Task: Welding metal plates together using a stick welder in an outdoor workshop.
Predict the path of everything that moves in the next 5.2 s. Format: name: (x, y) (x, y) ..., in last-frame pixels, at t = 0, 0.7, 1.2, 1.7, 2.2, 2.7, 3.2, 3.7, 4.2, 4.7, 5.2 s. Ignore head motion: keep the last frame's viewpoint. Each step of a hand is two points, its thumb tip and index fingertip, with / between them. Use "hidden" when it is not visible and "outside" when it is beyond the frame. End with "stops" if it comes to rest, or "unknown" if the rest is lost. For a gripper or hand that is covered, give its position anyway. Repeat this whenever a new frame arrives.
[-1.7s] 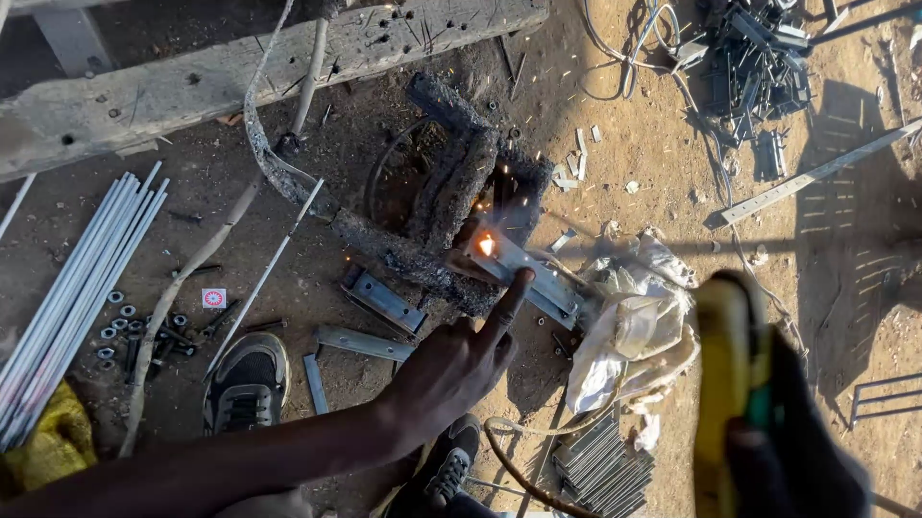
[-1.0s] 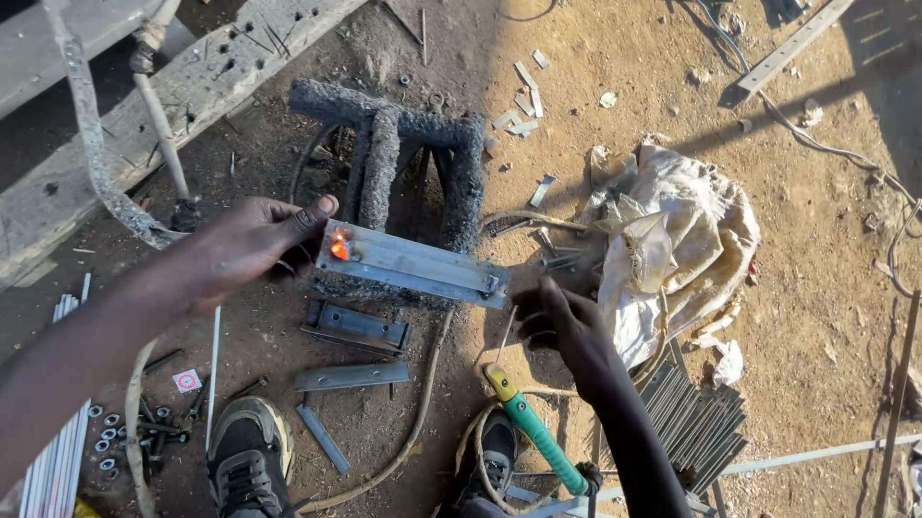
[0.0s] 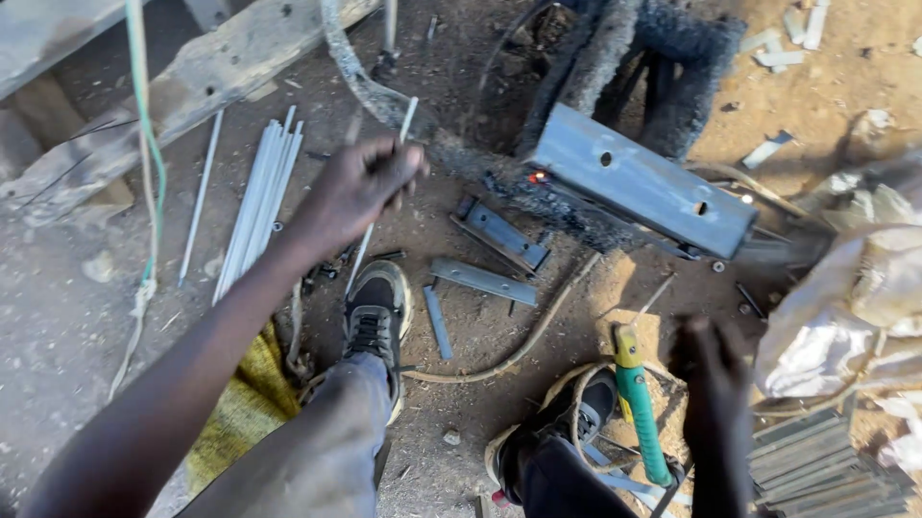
steel angle bracket with welded strip and bolts: (641, 183) (641, 183) (641, 183) (641, 183) (641, 183) (641, 183) (622, 283) (500, 319) stops
left hand: (417, 171)/(415, 192) (368, 278)/(360, 261) (350, 274)/(345, 252) (326, 317)/(324, 305) (370, 287)/(366, 269) (399, 262)/(391, 251) (559, 224)/(510, 233) (416, 257)/(409, 254) (423, 268)/(412, 251) (424, 260)/(409, 246) (438, 308)/(436, 282)
right hand: (691, 328)/(673, 335) (424, 357)/(435, 333) (416, 321)/(412, 316) (428, 374)/(424, 366) (425, 384)/(424, 372) (767, 349)/(735, 301) (714, 296)/(696, 305) (583, 328)/(579, 319) (452, 431)/(449, 424) (479, 365)/(474, 345) (556, 435)/(536, 415)

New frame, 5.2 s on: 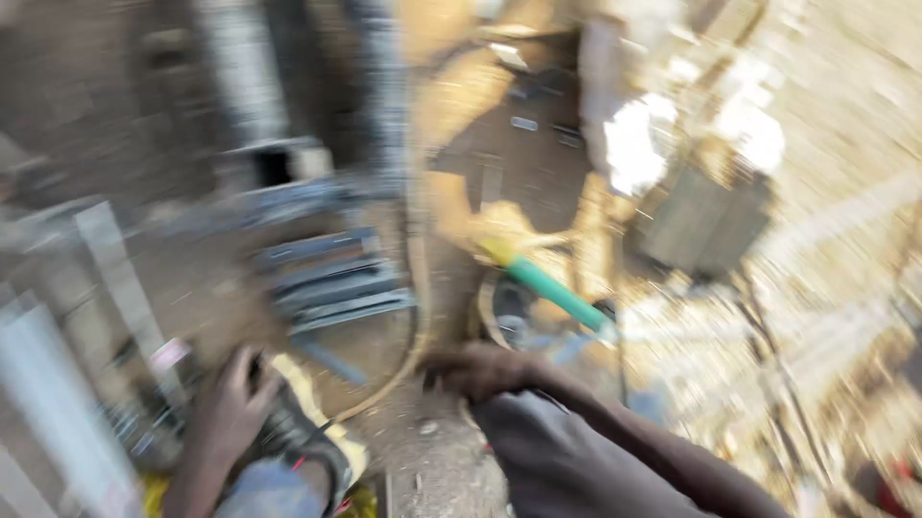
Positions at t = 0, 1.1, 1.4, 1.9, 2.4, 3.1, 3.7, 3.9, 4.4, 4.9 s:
narrow flat metal strip: (329, 360) (344, 422) (349, 440) (257, 404) (155, 375) (109, 381) (130, 411) (157, 417) (170, 399) (168, 419)
steel angle bracket with holes: hidden hidden (630, 225) (579, 274) (667, 230) (224, 201) (179, 118) (179, 118) (247, 134) (279, 141)
right hand: (451, 393)/(430, 387) (615, 224)/(622, 221) (643, 242)/(637, 240) (581, 261)/(592, 272) (662, 264)/(657, 231) (227, 246)/(169, 157) (440, 171)/(443, 139) (317, 130)/(293, 107) (298, 114)/(302, 109) (331, 109)/(341, 118)

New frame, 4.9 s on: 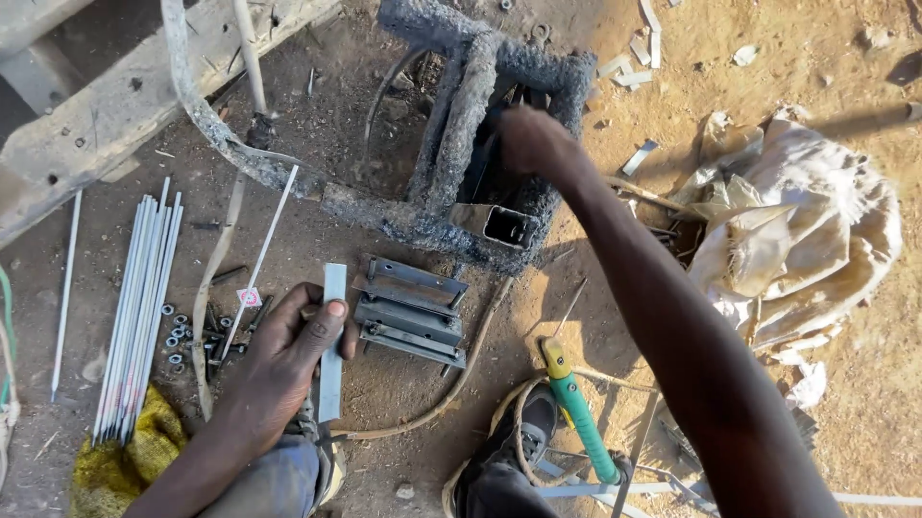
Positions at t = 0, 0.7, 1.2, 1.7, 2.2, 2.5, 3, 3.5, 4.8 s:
narrow flat metal strip: (331, 342) (314, 324) (284, 191) (232, 323) (300, 318) (298, 363) (289, 343) (309, 350) (463, 266)
steel angle bracket with holes: (486, 155) (701, 76) (646, 127) (525, 230) (541, 253) stops
left hand: (337, 304)/(348, 319) (331, 297)/(339, 309) (285, 242)/(328, 218) (246, 335)/(241, 326) (296, 329)/(285, 324) (310, 347)/(339, 349) (347, 364)/(347, 342) (364, 327)/(387, 295) (477, 283)/(530, 241)
right hand: (517, 142)/(520, 152) (711, 113)/(690, 88) (642, 235)/(668, 184) (575, 267)/(534, 209) (455, 450)/(454, 428) (333, 398)/(334, 338) (699, 350)/(691, 329) (667, 336)/(676, 315) (648, 335)/(663, 300)

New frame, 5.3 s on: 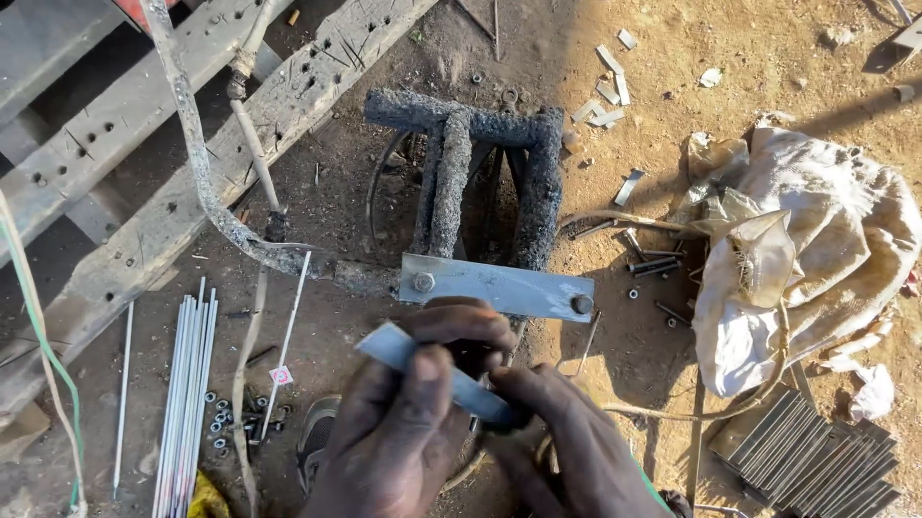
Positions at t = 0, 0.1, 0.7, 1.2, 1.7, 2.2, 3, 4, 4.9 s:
yellow and green electrode holder: (592, 449) (592, 449) (592, 449) (592, 449) (592, 449) (612, 438) (580, 361) (699, 480) (711, 486)
narrow flat metal strip: (439, 374) (455, 368) (477, 295) (484, 297) (490, 300) (481, 301) (474, 298) (472, 297) (479, 292)
left hand: (414, 365)/(477, 331) (428, 370)/(467, 330) (424, 309)/(426, 261) (413, 310)/(415, 269) (413, 316)/(415, 272) (402, 308)/(406, 274) (396, 306)/(401, 265) (398, 305)/(402, 268) (411, 302)/(415, 263)
right hand: (497, 445)/(512, 369) (517, 422)/(525, 362) (541, 325)/(532, 280) (549, 322)/(566, 289) (584, 339)/(608, 297) (590, 427)/(613, 401) (572, 351)/(611, 310) (725, 507)/(731, 415) (718, 502)/(734, 410)

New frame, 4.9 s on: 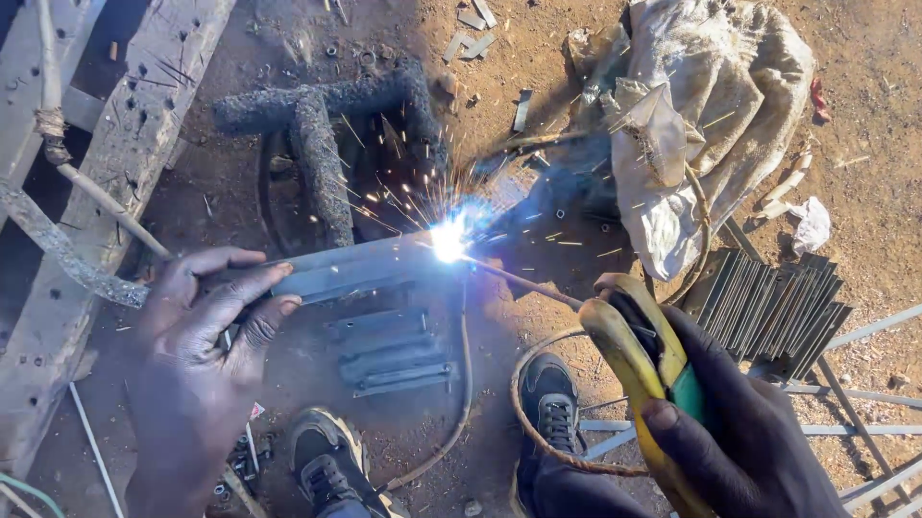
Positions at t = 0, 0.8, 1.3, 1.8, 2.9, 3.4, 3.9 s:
yellow and green electrode holder: (655, 388) (663, 374) (658, 376) (661, 382) (657, 392) (602, 343) (537, 285)
narrow flat metal strip: (360, 275) (357, 273) (368, 270) (365, 271) (352, 243) stops
left hand: (296, 307)/(282, 265) (298, 301)/(286, 265) (302, 301)/(286, 263) (301, 310)/(286, 276) (321, 326)/(284, 276) (361, 350)/(357, 319) (398, 347)/(402, 316)
right hand: (656, 406)/(662, 308) (665, 392)/(672, 290) (634, 384)/(656, 294) (678, 406)/(694, 317) (658, 414)/(685, 326) unknown

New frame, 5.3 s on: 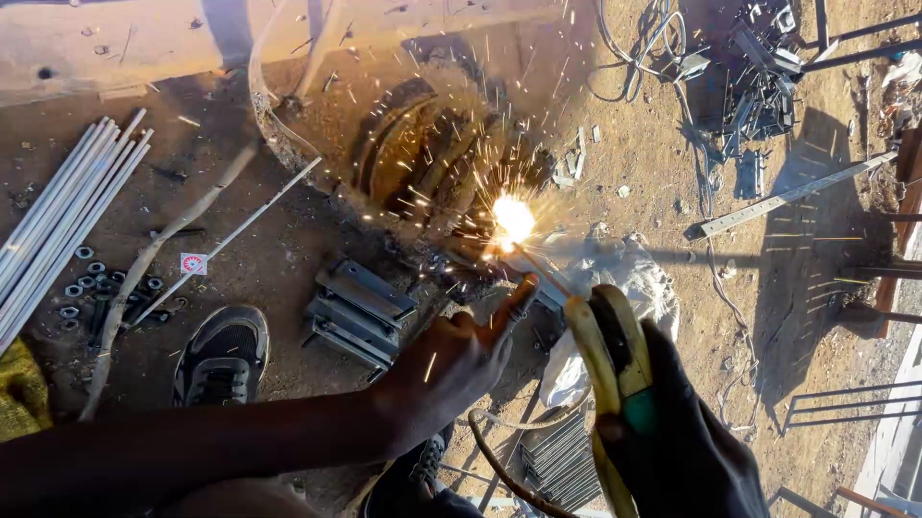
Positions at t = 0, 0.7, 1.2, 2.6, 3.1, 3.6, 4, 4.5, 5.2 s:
yellow and green electrode holder: (622, 391) (612, 394) (631, 396) (599, 399) (606, 400) (612, 393) (624, 394) (674, 436) (548, 455)
left hand: (462, 342)/(515, 301) (460, 334)/(492, 306) (478, 342)/(510, 296) (466, 379)/(495, 343) (396, 414)/(402, 373) (385, 397)/(389, 361) (392, 394)/(391, 360) (411, 313)/(411, 308) (464, 222)/(457, 227)
right hand: (589, 423)/(632, 333) (596, 414)/(641, 321) (605, 408)/(647, 326) (579, 419)/(624, 329) (577, 412)/(629, 327) (585, 406)/(637, 322) (606, 402)/(652, 327) (663, 415)/(691, 367) (528, 312)/(524, 303)

